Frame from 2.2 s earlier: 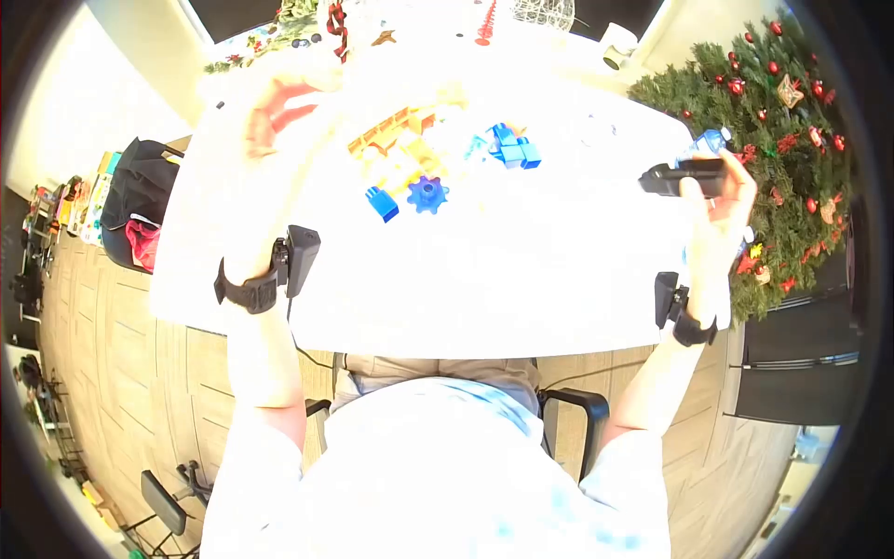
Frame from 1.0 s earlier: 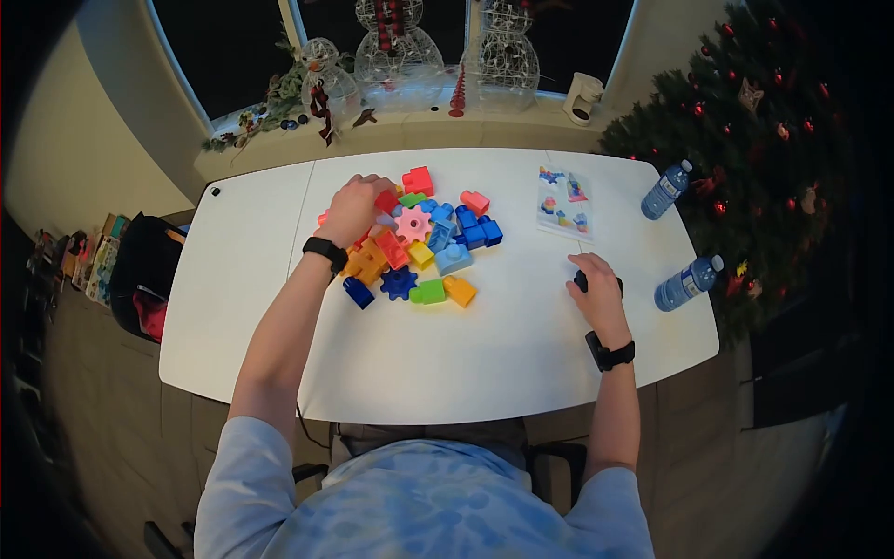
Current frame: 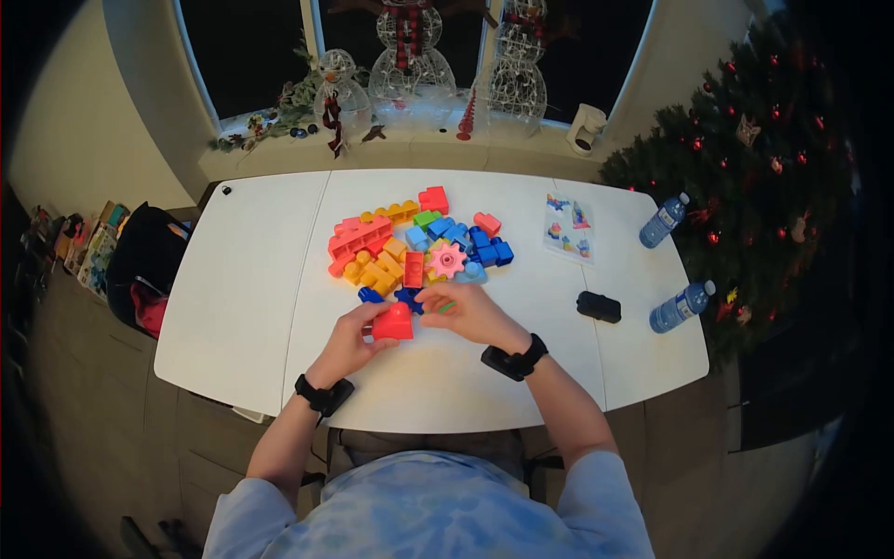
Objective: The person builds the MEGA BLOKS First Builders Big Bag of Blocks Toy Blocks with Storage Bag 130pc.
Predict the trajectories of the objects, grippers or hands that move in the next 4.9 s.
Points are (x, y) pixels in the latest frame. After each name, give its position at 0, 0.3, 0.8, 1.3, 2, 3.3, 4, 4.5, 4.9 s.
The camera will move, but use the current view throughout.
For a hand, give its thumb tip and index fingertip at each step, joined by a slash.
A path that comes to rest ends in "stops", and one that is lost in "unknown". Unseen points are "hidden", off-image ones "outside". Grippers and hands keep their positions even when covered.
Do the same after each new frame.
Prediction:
red sloped block: (393, 323) (380, 337) (385, 342) (388, 340) (400, 344) (408, 344) (404, 344) stops
red two-stud block: (433, 200) (433, 200) (432, 201) (435, 318) (431, 342) stops
red sloped block: hidden hidden hidden hidden hidden (377, 241) (368, 237) (412, 221) (487, 331)
long pink four-stud block: (359, 238) (359, 238) (359, 238) (359, 238) (359, 238) (440, 224) (456, 228) stops
left hand: (397, 340)/(390, 299) (379, 348)/(380, 323) (381, 351)/(386, 330) (382, 348)/(386, 329) (413, 357)/(408, 334) stops
right hand: (424, 310)/(424, 287) (470, 195)/(461, 177) (440, 210)/(423, 188) (426, 331)/(439, 294) (451, 291)/(466, 268) (444, 226)/(438, 208) (369, 251)/(374, 229) (405, 224)/(411, 201) (487, 338)/(489, 325)

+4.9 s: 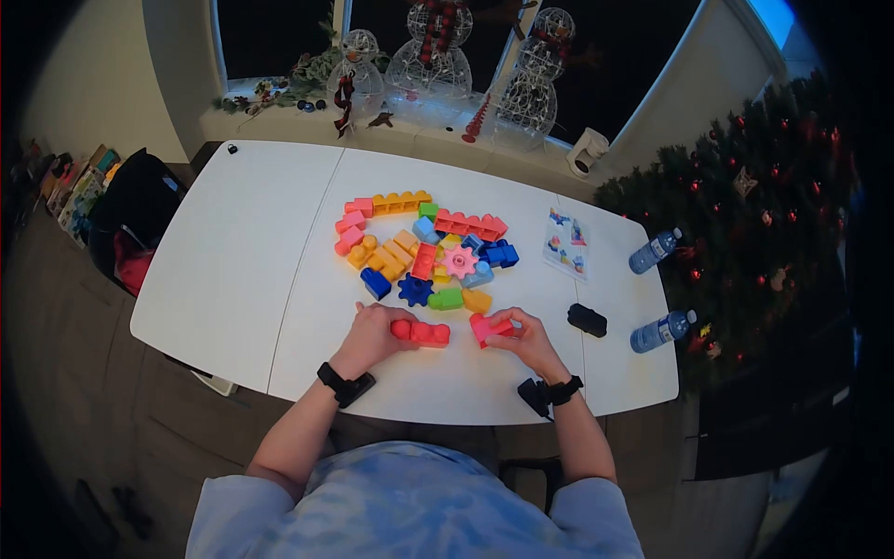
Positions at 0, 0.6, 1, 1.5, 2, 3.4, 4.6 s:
red sloped block: (489, 328) (475, 337) (464, 340) (467, 344) (467, 344) hidden hidden
long pink four-stud block: (467, 225) (467, 225) (467, 225) (467, 225) (460, 224) (428, 333) (437, 342)
left hand: (416, 346)/(412, 321) (409, 349)/(406, 320) (411, 349)/(410, 324) (405, 358)/(408, 304) (398, 359)/(403, 306) (404, 350)/(405, 317) (382, 209)/(380, 192)
right hand: (488, 335)/(491, 322) (470, 346)/(473, 326) (452, 350)/(454, 325) (504, 236)/(508, 213) (476, 233)/(473, 215) (440, 344)/(437, 326) (442, 347)/(438, 326)

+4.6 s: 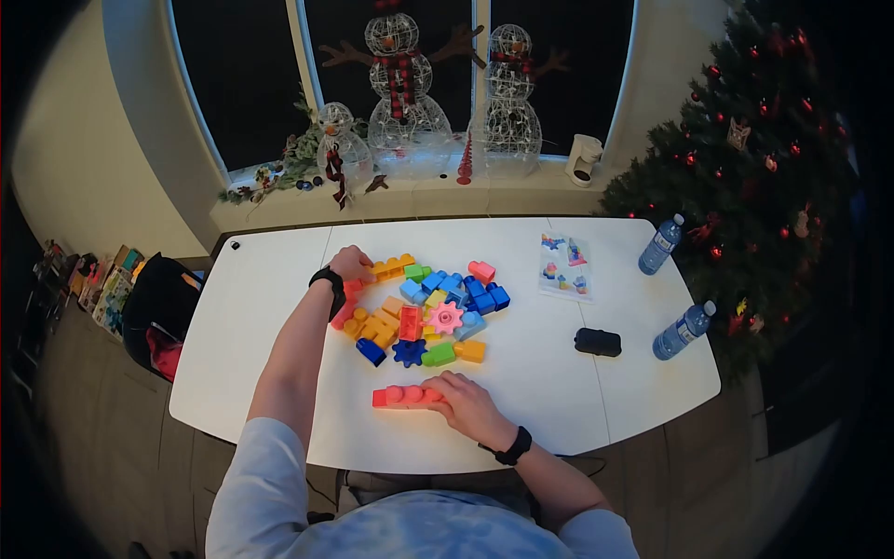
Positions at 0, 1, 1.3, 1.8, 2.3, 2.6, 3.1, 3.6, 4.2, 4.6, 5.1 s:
long yellow four-stud block: (391, 267) (392, 373) (412, 394) (417, 399) stops
small pink block: (345, 282) (345, 282) (345, 282) (345, 282) (345, 282) (345, 282) (349, 284) (348, 284) (345, 327) (382, 388) (384, 389)
left hand: (372, 278)/(369, 262) (367, 391)/(371, 359) (379, 403)/(395, 377) (388, 423)/(391, 382) (339, 346)/(341, 317) (332, 278)/(329, 265) (355, 282)/(351, 275) (356, 280)/(360, 271) (348, 342)/(357, 318) (381, 410)/(391, 377) (393, 419)/(391, 373)

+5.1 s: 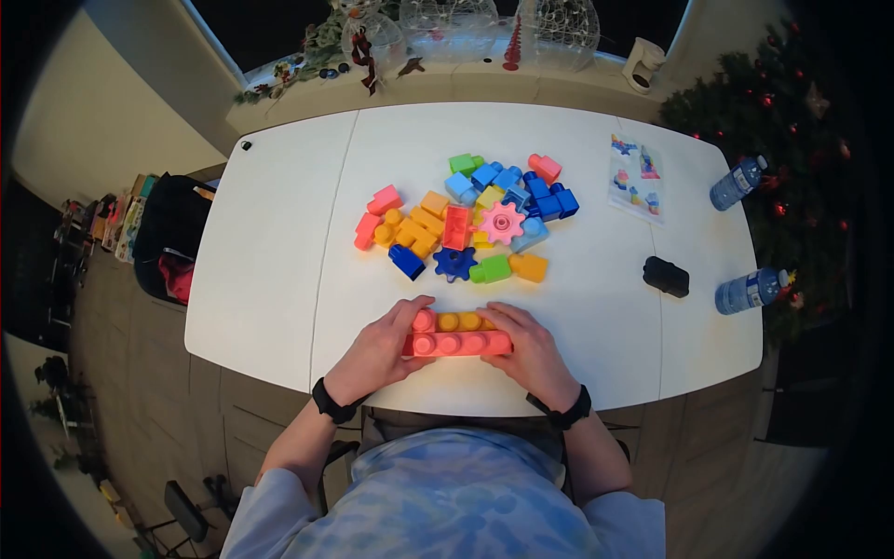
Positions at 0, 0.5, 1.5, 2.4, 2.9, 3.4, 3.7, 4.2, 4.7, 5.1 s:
long yellow four-stud block: (458, 321) (458, 321) (458, 321) (458, 321) (458, 321) (458, 321) (458, 321) (458, 321) (458, 321) (492, 323)
small pink block: (366, 231) (366, 231) (453, 321) (447, 319) (447, 319) (447, 319) hidden hidden hidden (445, 316)
small pink block: (384, 200) (384, 200) (384, 200) (384, 200) (384, 200) (380, 191) (473, 312) (472, 316) (470, 324) (470, 315)
left hand: (431, 354)/(432, 297) (400, 319)/(392, 259) (438, 316)/(456, 305) (444, 355)/(447, 305) (373, 202)/(360, 177) (387, 201)/(379, 177) (468, 329)/(482, 301) (471, 330)/(483, 297) (461, 363)/(490, 303) (432, 366)/(435, 290)

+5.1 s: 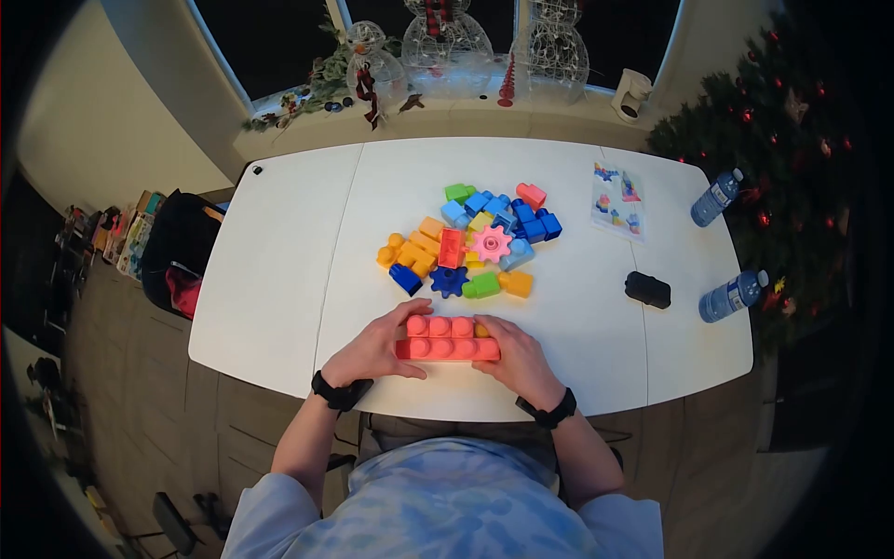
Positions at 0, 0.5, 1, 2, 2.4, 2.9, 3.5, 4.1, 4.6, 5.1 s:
long pink four-stud block: (454, 349) (440, 353) (429, 357) (432, 351) (434, 353) (435, 354) (438, 354) (437, 346) (412, 346) (452, 344)
long yellow four-stud block: (482, 330) (460, 337) (434, 345) hidden hidden hidden hidden hidden hidden hidden
small pink block: (531, 194) (531, 194) (531, 194) (490, 320) (484, 328) (486, 327) (485, 325) (478, 317) stops
yellow two-stud block: (415, 259) (415, 259) (415, 259) (415, 259) (415, 259) (415, 259) (417, 256) (430, 258) (434, 330) (442, 330)
left hand: (427, 371)/(431, 302) (425, 362)/(427, 311) (424, 363)/(427, 315) (430, 366)/(427, 318) (429, 363)/(425, 319) (430, 361)/(425, 319) (428, 361)/(421, 320) (422, 358)/(414, 317) stops
right hand: (477, 362)/(480, 315) (474, 362)/(475, 315) (514, 288)/(509, 252) (488, 328)/(484, 301) (477, 331)/(472, 315) (413, 247)/(397, 239) (423, 254)/(397, 237) (427, 282)/(423, 237) (433, 351)/(415, 306) (430, 309)/(409, 274)

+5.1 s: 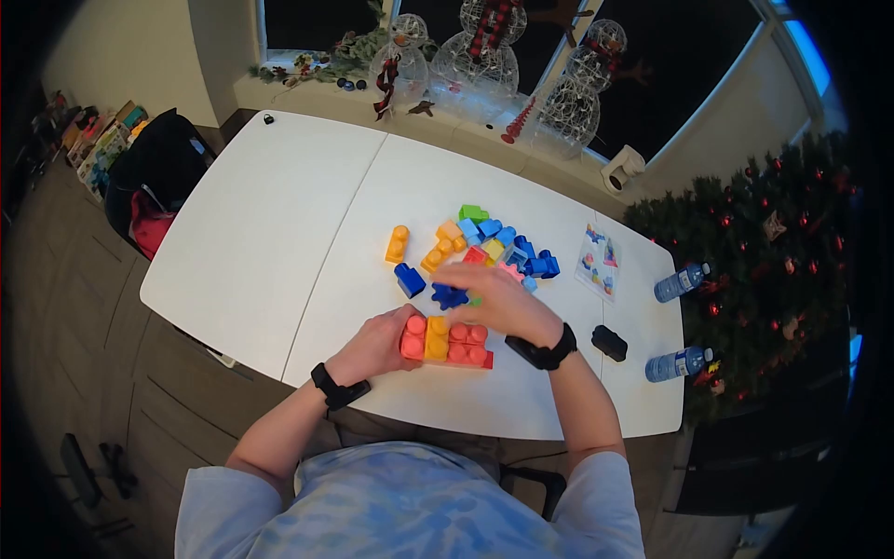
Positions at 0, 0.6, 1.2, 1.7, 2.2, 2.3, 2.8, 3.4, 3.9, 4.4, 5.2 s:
long pink four-stud block: (453, 354) (453, 352) (442, 357) (412, 350) (432, 361) (439, 364) stops
yellow two-stud block: (437, 254) (437, 244) (460, 338) stops
small yellow block: (450, 232) (450, 232) (450, 232) (450, 232) (450, 232) (450, 232) (451, 239) (427, 316) (423, 324) stops
small yellow block: (510, 312) (510, 312) (510, 312) (510, 312) (510, 312) (510, 312) (510, 312) (510, 312) (510, 312) (508, 310) (487, 332)
left hand: (419, 360)/(419, 317) (420, 360)/(420, 319) (420, 362)/(419, 317) (421, 360)/(420, 318) (404, 358)/(418, 302) (395, 323)/(420, 266) (439, 242)/(455, 215) (425, 324)/(439, 293) (420, 328)/(428, 307) (422, 365)/(421, 305) (422, 365)/(420, 314)
right hand: (449, 317)/(435, 279) (438, 255)/(435, 237) (458, 345)/(465, 298) (446, 363)/(446, 310) (446, 370)/(459, 299) (456, 379)/(475, 301) (467, 371)/(477, 323) (468, 368)/(479, 321) (467, 368)/(479, 319) (511, 323)/(520, 300) (484, 342)/(497, 315)

